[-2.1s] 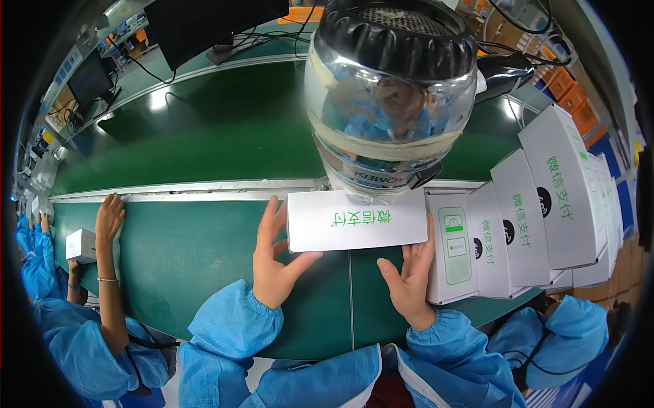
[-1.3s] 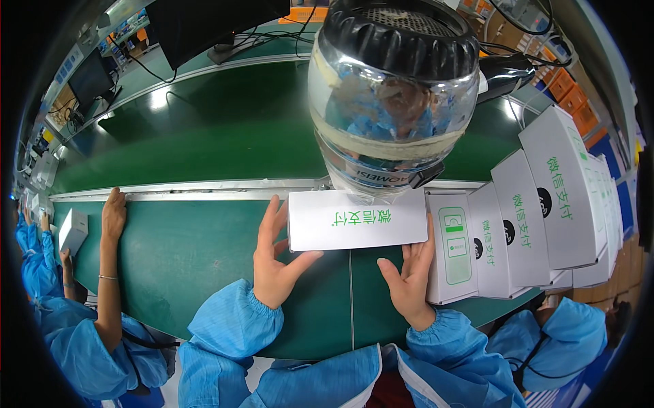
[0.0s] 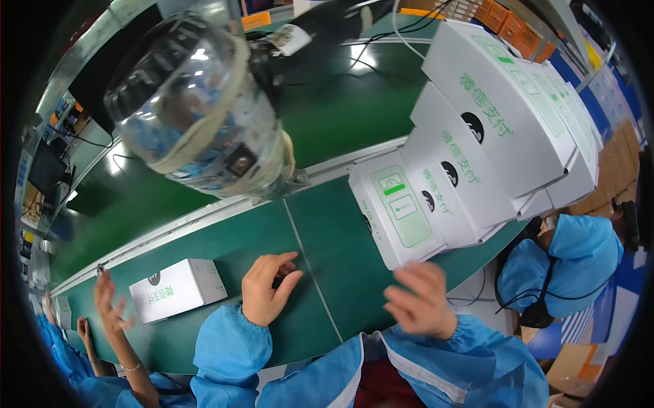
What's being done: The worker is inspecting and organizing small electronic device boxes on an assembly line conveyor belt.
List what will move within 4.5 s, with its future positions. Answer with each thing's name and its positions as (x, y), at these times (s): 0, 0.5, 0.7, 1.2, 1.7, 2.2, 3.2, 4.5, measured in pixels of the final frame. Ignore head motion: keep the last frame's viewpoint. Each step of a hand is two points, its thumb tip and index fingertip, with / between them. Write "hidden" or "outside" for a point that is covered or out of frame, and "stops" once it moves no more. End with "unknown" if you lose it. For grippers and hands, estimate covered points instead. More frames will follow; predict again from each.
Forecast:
white box with green print: (394, 211) (360, 209) (352, 217) (328, 224) (293, 222) (289, 216) stops
left hand: (299, 274)/(294, 256) (313, 273)/(306, 239) (272, 271)/(269, 245) (304, 273)/(271, 236) (271, 264)/(229, 230) (272, 259)/(229, 223) (267, 258)/(218, 225) (269, 259)/(218, 225)
right hand: (388, 300)/(390, 281) (345, 304)/(337, 273) (344, 247)/(348, 206) (377, 226)/(401, 176) (349, 232)/(356, 189) unknown

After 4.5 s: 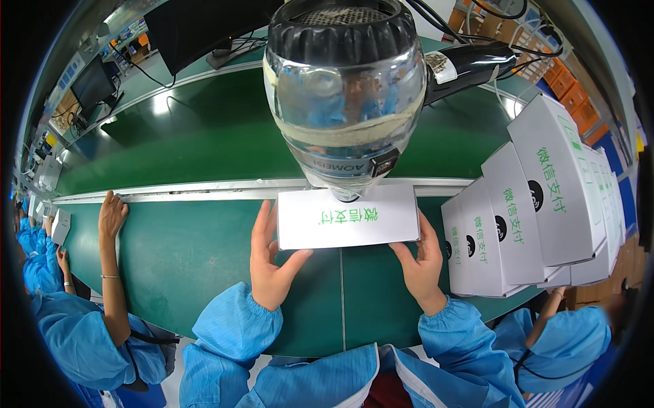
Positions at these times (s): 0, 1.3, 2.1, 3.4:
white box with green print: (348, 216) (205, 251) stops
white box with green print: (559, 181) (559, 181) (553, 181) (355, 214)
left hand: (308, 251)/(268, 201) (340, 312)/(344, 305) (549, 216)/(517, 174) (321, 251)/(290, 196)
right hand: (391, 242)/(411, 208) (292, 265)/(283, 241) (540, 268)/(584, 235) (393, 236)/(410, 201)

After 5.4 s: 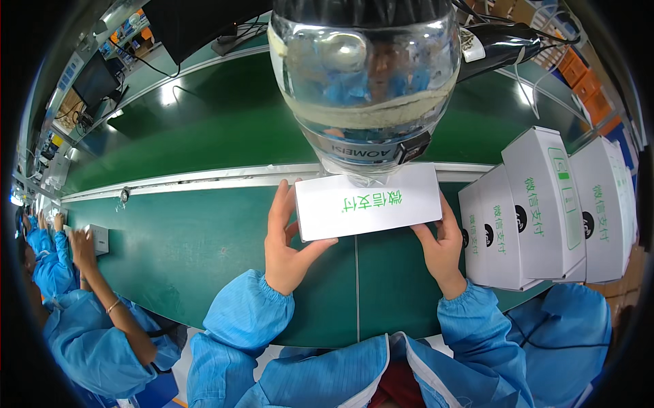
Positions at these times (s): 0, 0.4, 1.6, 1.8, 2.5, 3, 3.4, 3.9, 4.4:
white box with green print: (368, 201) hidden (323, 231) (223, 247) (98, 245) stops
white box with green print: (545, 204) (545, 204) (545, 204) (545, 204) (539, 193) (359, 235) (362, 198) (366, 202) (370, 203)

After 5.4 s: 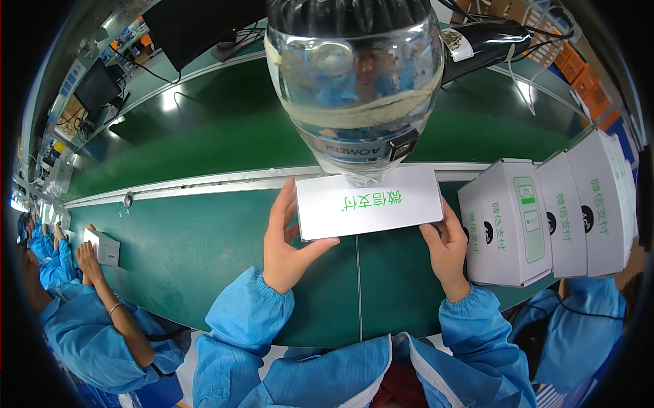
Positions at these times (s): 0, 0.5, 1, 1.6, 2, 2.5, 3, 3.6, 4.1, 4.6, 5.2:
white box with green print: (369, 201) (369, 201) (370, 200) (328, 217) (175, 226) (105, 249) stops
white box with green print: (510, 221) (510, 221) (510, 221) (510, 221) (510, 221) (517, 219) (426, 242) (362, 199) (367, 202) stops
left hand: (334, 241)/(290, 180) (334, 242)/(290, 180) (336, 241)/(290, 179) (297, 258)/(267, 198) (237, 287)/(200, 256) (504, 256)/(475, 230) (380, 276)/(385, 206) (328, 235)/(298, 184) (333, 239)/(300, 187) (332, 243)/(293, 190) (333, 240)/(281, 181)
right hand: (421, 226)/(434, 191) (421, 224)/(434, 191) (421, 224)/(434, 191) (397, 245)/(406, 208) (437, 311)/(453, 298) (497, 283)/(529, 264) (453, 283)/(499, 246) (403, 225)/(423, 182) (416, 228)/(430, 190) stops

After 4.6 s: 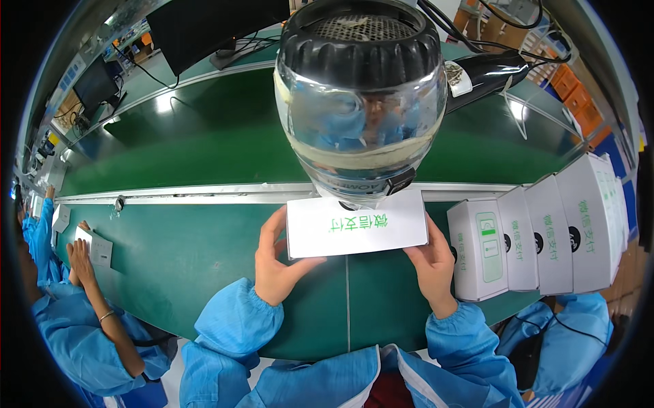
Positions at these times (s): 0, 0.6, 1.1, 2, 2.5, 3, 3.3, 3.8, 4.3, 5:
white box with green print: (357, 223) (358, 221) (358, 221) (360, 221) (362, 225) (297, 249) (97, 264) stops
white box with green print: (479, 248) (479, 248) (479, 248) (479, 248) (479, 248) (479, 248) (484, 250) (453, 253) (382, 246) (356, 225)
left hand: (322, 260)/(285, 206) (323, 257)/(274, 197) (324, 256)/(274, 197) (325, 255)/(276, 195) (324, 253)/(274, 194) (245, 275)/(213, 224) (185, 296)/(158, 279) (340, 264)/(347, 248) (335, 283)/(308, 224) (305, 257)/(282, 218)
right hand: (405, 248)/(420, 212) (408, 246)/(423, 210) (406, 245)/(421, 209) (407, 243)/(421, 207) (406, 241)/(419, 207) (392, 303)/(401, 273) (470, 304)/(493, 282) (416, 287)/(431, 265) (421, 261)/(440, 219) (396, 244)/(413, 207)

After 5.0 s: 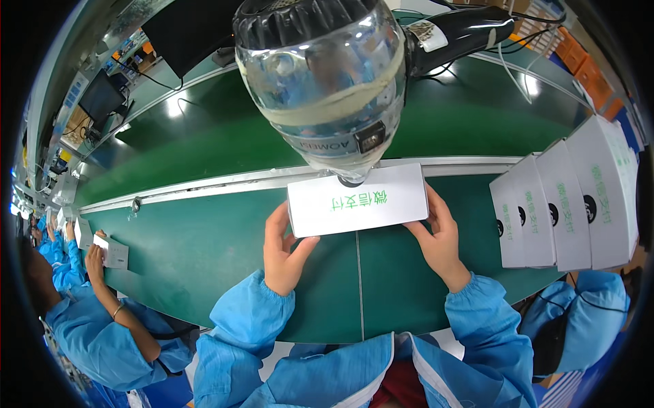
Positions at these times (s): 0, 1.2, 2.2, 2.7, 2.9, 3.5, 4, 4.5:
white box with green print: (358, 200) (359, 195) (360, 196) (360, 197) (352, 201) (298, 330) stops
white box with green print: (603, 192) (603, 192) (603, 192) (603, 192) (603, 192) (603, 192) (603, 192) (449, 233)

